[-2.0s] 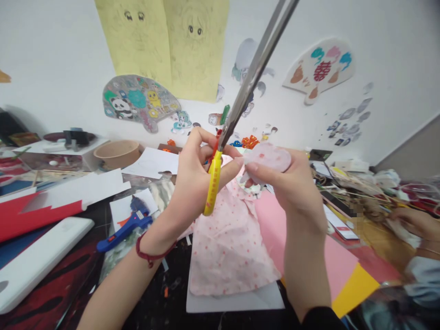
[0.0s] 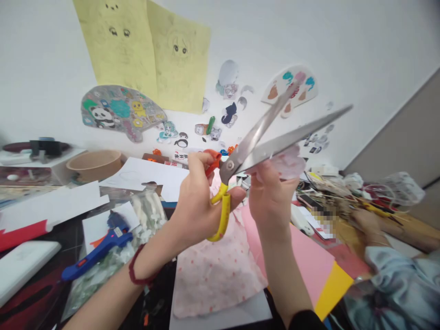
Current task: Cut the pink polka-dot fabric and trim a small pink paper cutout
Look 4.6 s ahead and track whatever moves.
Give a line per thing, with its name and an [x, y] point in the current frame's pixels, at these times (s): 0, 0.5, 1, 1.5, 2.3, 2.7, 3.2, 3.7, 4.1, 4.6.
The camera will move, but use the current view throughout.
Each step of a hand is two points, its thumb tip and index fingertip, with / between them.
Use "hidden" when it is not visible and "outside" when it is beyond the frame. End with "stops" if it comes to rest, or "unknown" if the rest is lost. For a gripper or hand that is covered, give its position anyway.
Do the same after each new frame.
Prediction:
scissors with yellow and red handles: [230, 166] [239, 174] [240, 176] [239, 175] [241, 175] [241, 175] [243, 175] [231, 167] [237, 173] [238, 172]
small pink polka-dot cutout: [286, 162] [292, 169] [288, 169] [285, 169] [292, 169] [303, 169] [314, 165] stops
left hand: [248, 189]/[219, 168] [244, 191]/[223, 176] [248, 191]/[225, 180] [246, 193]/[226, 181] [248, 191]/[226, 180] [246, 190]/[227, 181] [248, 191]/[226, 184] [240, 184]/[220, 175] [243, 189]/[222, 176] [242, 188]/[222, 178]
right hand: [252, 155]/[256, 159] [258, 155]/[256, 152] [257, 157]/[258, 152] [253, 156]/[251, 157] [258, 157]/[264, 159] [265, 160]/[280, 165] [272, 161]/[278, 171] [274, 152]/[273, 149] [271, 153]/[280, 150] [273, 155]/[285, 158]

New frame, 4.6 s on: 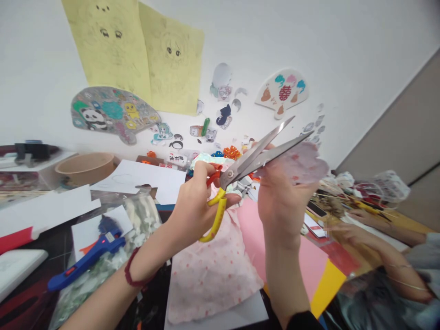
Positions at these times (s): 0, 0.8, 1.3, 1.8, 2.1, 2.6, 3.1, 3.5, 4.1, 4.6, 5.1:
scissors with yellow and red handles: [230, 173] [231, 174] [230, 175] [231, 173] [231, 173] [228, 172] [188, 147] [179, 148] [190, 144] [190, 150] [190, 151]
small pink polka-dot cutout: [302, 163] [303, 164] [304, 164] [301, 164] [301, 164] [296, 162] [258, 166] [243, 164] [246, 166] [240, 163] [237, 165]
left hand: [234, 189]/[215, 179] [235, 190]/[216, 184] [227, 191]/[214, 180] [230, 189]/[216, 179] [231, 188]/[216, 181] [233, 186]/[216, 179] [225, 171]/[193, 164] [216, 171]/[186, 162] [210, 168]/[184, 163] [216, 174]/[192, 162] [221, 170]/[187, 168]
right hand: [262, 156]/[274, 159] [264, 153]/[274, 156] [263, 154]/[269, 150] [262, 155]/[271, 157] [261, 153]/[267, 155] [259, 153]/[268, 152] [224, 170]/[230, 181] [222, 174]/[223, 182] [225, 176]/[232, 190] [222, 175]/[227, 184] [212, 175]/[217, 180]

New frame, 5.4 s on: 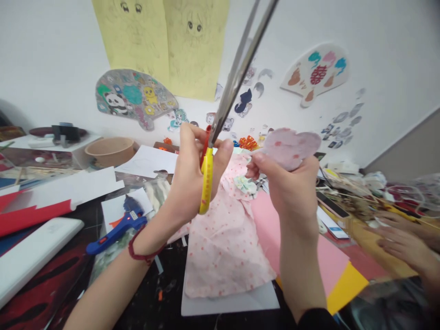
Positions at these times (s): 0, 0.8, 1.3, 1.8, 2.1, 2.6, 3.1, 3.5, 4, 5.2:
scissors with yellow and red handles: [217, 126] [254, 160] [255, 160] [256, 160] [256, 160] [255, 160] [247, 155] [251, 162] [254, 164] [257, 164]
small pink polka-dot cutout: [291, 148] [353, 147] [354, 148] [356, 148] [358, 148] [362, 148] [361, 146] [352, 147] [372, 154] [374, 160]
left hand: [238, 147]/[213, 145] [266, 177]/[234, 166] [269, 177]/[237, 169] [270, 176]/[236, 170] [269, 177]/[237, 172] [269, 177]/[236, 171] [256, 172]/[235, 166] [254, 179]/[235, 163] [258, 182]/[236, 165] [257, 186]/[237, 166]
right hand: [251, 154]/[256, 161] [297, 141]/[309, 136] [298, 142]/[316, 135] [300, 142]/[318, 136] [298, 140]/[320, 134] [301, 140]/[324, 133] [300, 141]/[308, 138] [290, 146]/[298, 137] [304, 152]/[319, 149] [292, 158]/[312, 153]

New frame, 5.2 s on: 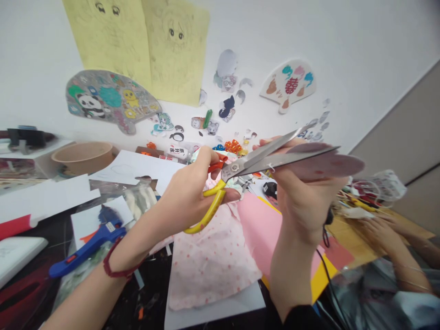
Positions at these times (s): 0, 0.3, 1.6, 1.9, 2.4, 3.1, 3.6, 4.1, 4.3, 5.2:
small pink polka-dot cutout: [323, 162] [324, 163] [323, 165] [323, 166] [323, 167] [321, 163] [309, 157] stops
left hand: [235, 188]/[216, 170] [235, 189]/[218, 169] [236, 195]/[214, 180] [235, 193]/[214, 181] [229, 192]/[216, 181] [232, 192]/[214, 180] [228, 191]/[212, 172] [228, 191]/[213, 174] [227, 192]/[213, 175] [225, 193]/[213, 178]
right hand: [263, 161]/[277, 156] [267, 161]/[281, 157] [269, 167]/[277, 163] [270, 168]/[277, 164] [270, 169]/[276, 164] [273, 170]/[280, 167] [275, 163]/[284, 167] [275, 161]/[283, 174] [275, 162]/[282, 173] [275, 161]/[284, 169]

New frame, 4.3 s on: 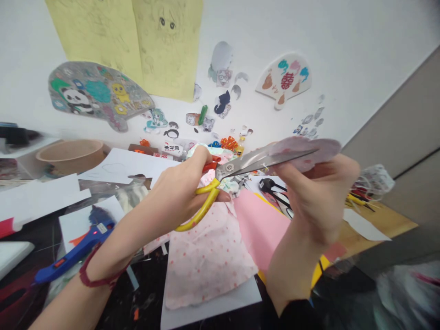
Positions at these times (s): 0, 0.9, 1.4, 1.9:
scissors with yellow and red handles: [230, 168] [230, 168] [228, 166] [207, 142]
small pink polka-dot cutout: [305, 152] [305, 151] [300, 148] [284, 144]
left hand: [222, 190]/[207, 173] [220, 191]/[207, 176] [226, 188]/[207, 169] [220, 164]/[198, 155]
right hand: [271, 158]/[278, 169] [270, 158]/[280, 166] [272, 157]/[279, 162] [261, 147]/[266, 163]

